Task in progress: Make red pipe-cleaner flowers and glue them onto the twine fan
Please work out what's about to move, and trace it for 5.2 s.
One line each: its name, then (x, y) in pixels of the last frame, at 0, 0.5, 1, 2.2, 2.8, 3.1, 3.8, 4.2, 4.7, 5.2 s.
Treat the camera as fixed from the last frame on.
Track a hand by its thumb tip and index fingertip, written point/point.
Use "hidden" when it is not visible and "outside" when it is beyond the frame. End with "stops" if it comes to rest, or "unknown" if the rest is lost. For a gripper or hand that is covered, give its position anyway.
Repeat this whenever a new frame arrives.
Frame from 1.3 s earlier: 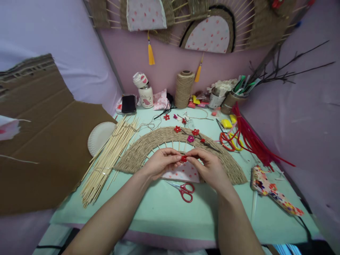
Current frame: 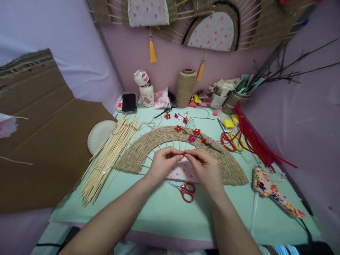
right hand: (187, 154)/(184, 153) (188, 155)/(183, 153) (190, 152)/(186, 149) (188, 156)/(185, 158) (189, 153)/(187, 154) (189, 152)/(186, 153) (189, 153)/(187, 157) (188, 152)/(186, 157) (189, 153)/(185, 150) (192, 150)/(187, 144)

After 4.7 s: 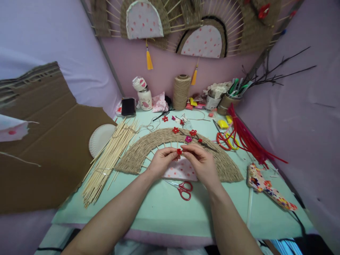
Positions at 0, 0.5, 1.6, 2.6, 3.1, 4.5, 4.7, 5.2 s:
small red pipe-cleaner flower: (179, 152) (178, 149) (176, 151) (178, 153) (176, 151) (175, 147) stops
left hand: (180, 152)/(181, 154) (180, 151)/(181, 156) (178, 152)/(179, 153) (178, 155)/(175, 152) stops

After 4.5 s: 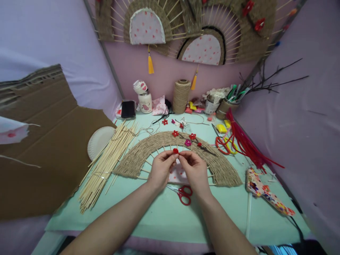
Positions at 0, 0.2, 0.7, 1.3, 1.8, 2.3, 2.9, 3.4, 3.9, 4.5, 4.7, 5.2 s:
left hand: (178, 154)/(177, 153) (178, 154)/(177, 154) (177, 153)/(177, 154) (180, 154)/(179, 155) (180, 154)/(178, 157) (180, 157)/(179, 159) (180, 158)/(181, 159) (178, 157)/(180, 157) (178, 158)/(177, 159) (181, 160)/(181, 159) stops
right hand: (179, 155)/(180, 154) (179, 155)/(179, 155) (180, 157)/(178, 157) (183, 156)/(180, 157) (181, 156)/(178, 158) (183, 156)/(180, 159) (183, 154)/(181, 157) (181, 156)/(177, 156) (179, 156)/(179, 155) (179, 157)/(179, 161) (180, 156)/(180, 157) (182, 157)/(179, 152)

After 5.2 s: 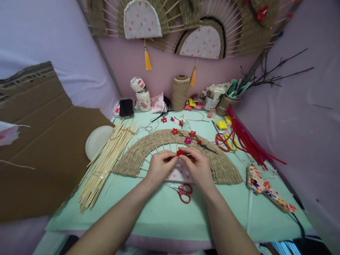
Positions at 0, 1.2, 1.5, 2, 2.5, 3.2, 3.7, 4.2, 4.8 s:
left hand: (178, 157)/(180, 157) (176, 155)/(177, 155) (176, 154)/(175, 152) (178, 155)/(178, 154) (175, 152)/(175, 150) (175, 154)/(176, 155) (174, 154)/(177, 155) (177, 156)/(179, 156) (178, 157)/(180, 158)
right hand: (181, 155)/(178, 150) (183, 154)/(180, 151) (183, 152)/(183, 152) (183, 153)/(185, 150) (180, 155)/(176, 153) (181, 155)/(180, 157) (181, 155)/(180, 159) (180, 154)/(180, 158) (180, 157)/(179, 152)

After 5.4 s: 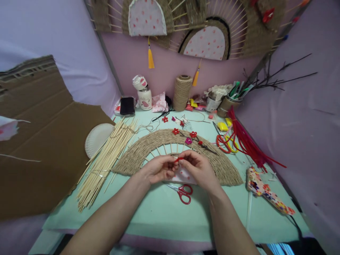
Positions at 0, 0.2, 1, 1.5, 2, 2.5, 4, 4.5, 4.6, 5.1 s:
small red pipe-cleaner flower: (177, 160) (182, 155) (181, 155) (181, 154) (177, 159) (180, 154) (180, 157) (181, 156) (183, 157) (184, 158)
left hand: (179, 159)/(179, 163) (178, 155)/(180, 153) (180, 157)/(181, 160) (178, 155)/(179, 152) (179, 159)/(178, 162) (176, 155)/(179, 155) (177, 159)/(177, 163) (180, 160)/(181, 154) (180, 159)/(182, 157) (182, 160)/(184, 157)
right hand: (181, 159)/(180, 157) (184, 155)/(184, 154) (182, 157)/(182, 156) (183, 154)/(183, 153) (182, 158)/(179, 158) (184, 155)/(182, 155) (182, 159)/(181, 162) (181, 159)/(180, 162) (181, 160)/(180, 163) (183, 162)/(183, 165)

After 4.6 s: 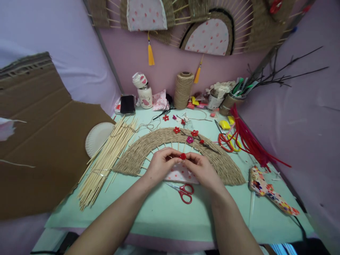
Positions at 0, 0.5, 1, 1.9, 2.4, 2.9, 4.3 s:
small red pipe-cleaner flower: (183, 157) (184, 158) (179, 151) (181, 152) stops
right hand: (182, 160)/(181, 162) (183, 162)/(183, 165) (183, 157)/(181, 157) (185, 154)/(183, 155) (185, 154)/(183, 158) (184, 154)/(183, 157) (187, 154)/(184, 157)

